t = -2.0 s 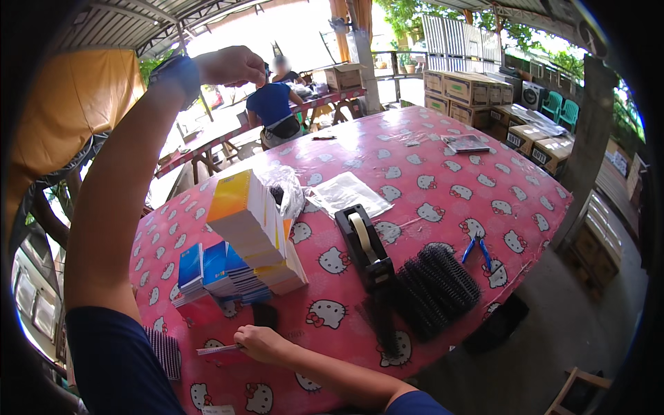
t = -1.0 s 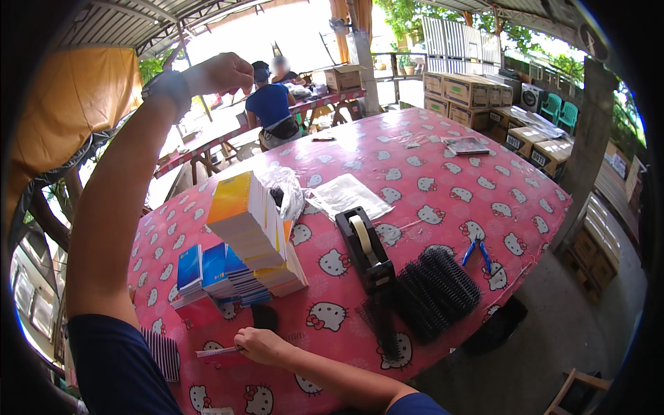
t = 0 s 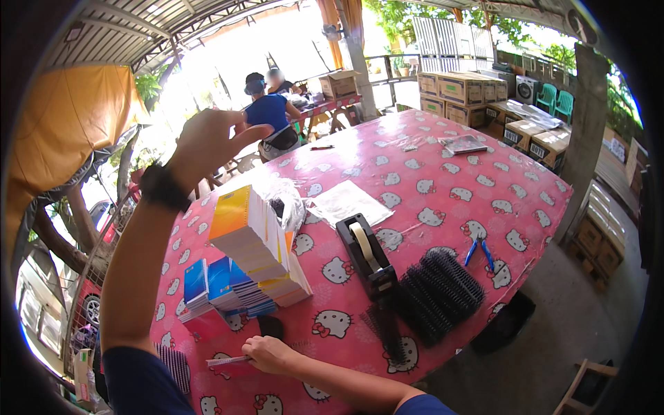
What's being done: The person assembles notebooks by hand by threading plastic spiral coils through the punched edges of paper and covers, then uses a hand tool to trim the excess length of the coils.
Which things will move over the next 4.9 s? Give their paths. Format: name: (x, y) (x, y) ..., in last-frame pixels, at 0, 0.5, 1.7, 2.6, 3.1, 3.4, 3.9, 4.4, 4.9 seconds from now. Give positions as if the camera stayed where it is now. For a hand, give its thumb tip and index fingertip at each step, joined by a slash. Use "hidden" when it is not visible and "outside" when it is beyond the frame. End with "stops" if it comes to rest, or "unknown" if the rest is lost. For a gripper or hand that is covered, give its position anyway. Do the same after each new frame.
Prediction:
black rubber pad: (271, 327) (271, 327) (266, 339) (237, 361) (205, 365) (214, 359) (181, 348) stops
red notebook: (229, 363) (249, 363) (242, 381) (239, 377) (254, 373) (256, 372) (237, 363) (227, 368) (217, 377)
black spiral coil: hidden hidden (258, 384) (244, 378) (261, 374) (261, 370) (241, 360) (229, 364) (214, 369)
left hand: (267, 136)/(235, 140) (250, 369)/(239, 348) (263, 388)/(258, 378) (243, 372)/(211, 354) (253, 374)/(241, 367) (252, 375)/(241, 368) (246, 368)/(230, 357) (233, 370)/(223, 363) (222, 371)/(213, 368)
right hand: (250, 359)/(250, 355) (257, 359)/(255, 354) (279, 356)/(271, 327) (262, 375)/(258, 364) (242, 370)/(240, 363) (242, 368)/(248, 350) (229, 365)/(222, 355) (221, 371)/(223, 359) (215, 370)/(210, 363)

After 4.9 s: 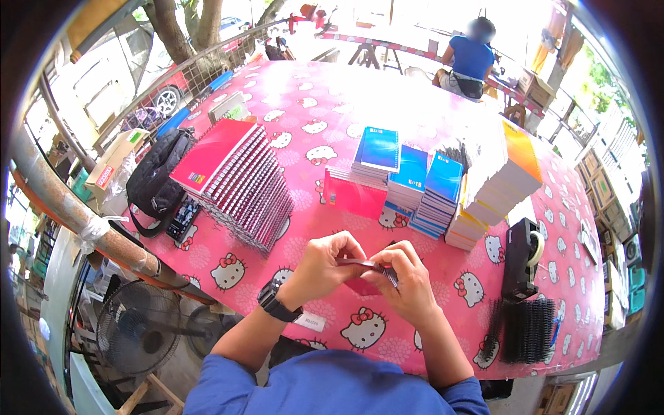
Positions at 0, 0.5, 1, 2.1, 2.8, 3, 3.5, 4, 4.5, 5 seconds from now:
black rubber pad: (406, 239) (406, 239) (406, 239) (418, 277) (428, 275) (428, 275) (428, 275) (428, 275) (418, 281) (409, 291)
red notebook: (361, 276) (286, 217) (214, 149) stops
red notebook: hidden hidden hidden (348, 191) (357, 270) (368, 275) (382, 284) (379, 285) (365, 285) (363, 282)
black spiral coil: (363, 264) (269, 170) (227, 157) stops
black spiral coil: hidden hidden hidden hidden hidden hidden (421, 298) (409, 299) (394, 304) (385, 304)
left hand: (364, 269)/(359, 260) (255, 231)/(227, 183) (169, 158)/(181, 141) (359, 192)/(360, 181) (353, 269)/(358, 264) (364, 274)/(375, 270) (379, 287)/(387, 283) (378, 286)/(385, 283) (388, 306)/(393, 296) (382, 308)/(391, 297)
right hand: (372, 270)/(376, 259) (307, 161)/(305, 156) (243, 108)/(250, 107) (405, 286)/(409, 279) (478, 313)/(486, 312) (492, 305)/(495, 305) (410, 301)/(412, 290) (404, 302)/(404, 291) (409, 284)/(409, 264) (396, 313)/(402, 278)

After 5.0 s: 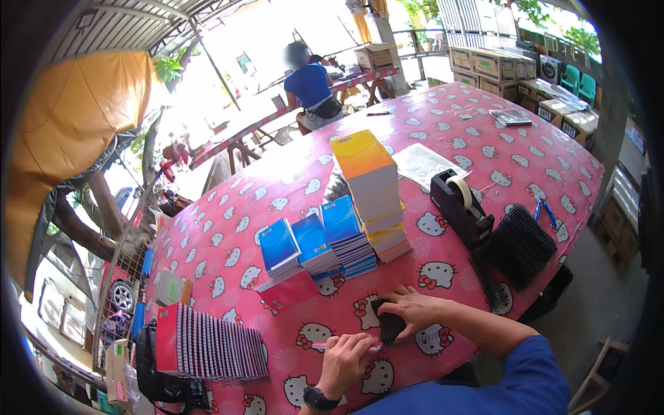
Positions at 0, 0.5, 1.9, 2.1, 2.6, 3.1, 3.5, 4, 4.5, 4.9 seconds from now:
black rubber pad: (388, 322) (383, 340) (349, 330) (348, 319) (350, 338) (361, 333) (360, 325) (344, 329) (351, 326) (356, 323)
red notebook: (344, 347) (348, 349) (365, 341) (365, 340) (348, 335) (351, 340) (365, 339) (367, 336) (346, 338) (340, 350)
black spiral coil: (376, 348) (367, 350) (378, 340) (372, 338) (336, 333) (346, 338) (359, 341) (369, 338) (345, 336) (338, 349)
left hand: (377, 351)/(375, 340) (362, 353)/(357, 344) (355, 343)/(339, 335) (358, 343)/(345, 334) (346, 337)/(337, 331) (343, 340)/(335, 335) (351, 342)/(343, 337) (350, 340)/(343, 333) (347, 345)/(336, 336) (343, 354)/(331, 347)
right hand: (398, 342)/(379, 315) (387, 351)/(376, 342) (354, 343)/(350, 325) (358, 338)/(348, 310) (368, 348)/(344, 321) (374, 356)/(352, 321) (359, 332)/(355, 320) (348, 339)/(345, 319) (335, 349)/(331, 334) (328, 361)/(329, 346)

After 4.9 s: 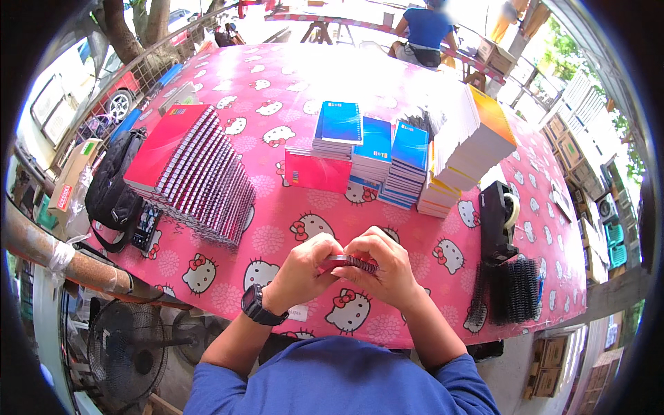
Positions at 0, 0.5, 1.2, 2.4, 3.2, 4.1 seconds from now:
red notebook: (345, 265) (333, 268) (168, 146) (164, 141) stops
red notebook: hidden hidden (318, 172) (335, 261) (333, 253) (331, 255)
black spiral coil: (353, 262) (333, 262) (182, 146) stops
black spiral coil: hidden hidden hidden hidden (480, 288) (377, 272)
left hand: (345, 270)/(340, 256) (338, 275)/(333, 255) (130, 164)/(131, 150) (347, 271)/(358, 265) (354, 262)/(358, 257) (357, 270)/(357, 263)
right hand: (336, 270)/(348, 254) (340, 269)/(344, 256) (343, 176)/(353, 175) (466, 281)/(476, 280) (486, 267)/(485, 270) (383, 270)/(377, 267)

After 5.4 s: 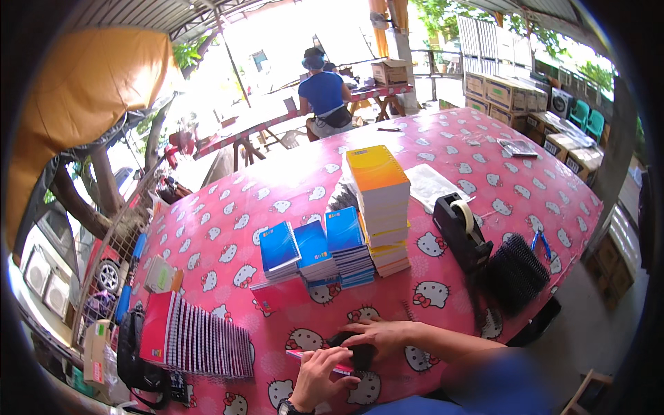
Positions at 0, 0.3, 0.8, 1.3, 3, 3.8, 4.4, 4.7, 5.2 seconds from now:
black rubber pad: (355, 350) (361, 331) (354, 359) (345, 363) (329, 348) (324, 331) (324, 331) (330, 336) (340, 342)
red notebook: (320, 362) (316, 362) (314, 365) (309, 370) (334, 358) (331, 356) (333, 363) (315, 369) (156, 336)
black spiral coil: (347, 368) (344, 366) (336, 368) hidden (360, 360) (339, 343) (332, 350) (311, 358) (171, 334)
left hand: (355, 372)/(350, 359) (353, 371)/(345, 362) (330, 369)/(328, 367) (324, 370)/(328, 363) (333, 362)/(315, 351) (330, 350)/(323, 344) (333, 355)/(325, 351) (315, 357)/(303, 351) (160, 286)/(167, 281)
right hand: (373, 365)/(341, 345) (370, 350)/(354, 322) (366, 364)/(343, 359) (349, 370)/(334, 366) (339, 352)/(335, 336) (333, 351)/(328, 335) (327, 356)/(331, 345) (327, 361)/(316, 343) (326, 349)/(314, 332)

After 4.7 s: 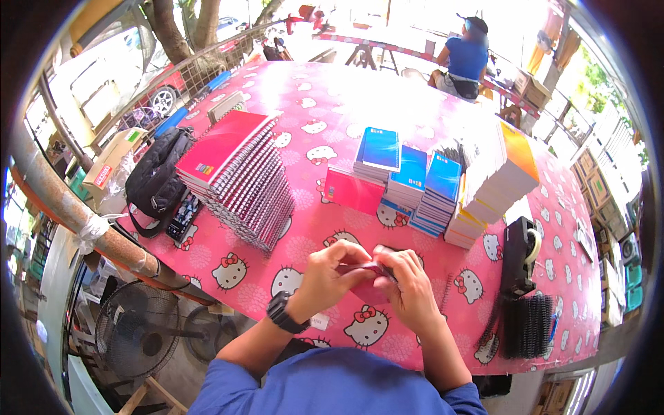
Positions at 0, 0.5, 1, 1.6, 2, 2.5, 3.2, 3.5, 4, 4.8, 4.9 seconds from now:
red notebook: (364, 281) (217, 153) (222, 149) stops
red notebook: hidden hidden (350, 188) (350, 188) (337, 186) (346, 261) (355, 280) (354, 278) (354, 279) stops
black spiral coil: (365, 268) (241, 158) (244, 156) (239, 153) stops
black spiral coil: (446, 293) (446, 293) (446, 293) (446, 293) (446, 293) (446, 293) (450, 281) (421, 283) (399, 292) stops
left hand: (368, 269)/(362, 257) (256, 107)/(265, 107) (182, 164)/(193, 137) (162, 165)/(176, 150) (224, 271)/(195, 254) (334, 260)/(335, 245) (354, 287)/(364, 280) (364, 289)/(371, 282) (368, 290)/(370, 282) (373, 298)/(376, 289) (377, 301)/(380, 289)
right hand: (375, 281)/(380, 257) (379, 269)/(380, 245) (267, 116)/(268, 114) (307, 138)/(311, 133) (346, 177)/(345, 176) (361, 263)/(360, 257) (437, 276)/(443, 275) (416, 289)/(420, 278) (391, 299)/(388, 290) (395, 301)/(397, 276) (393, 303)/(392, 277)

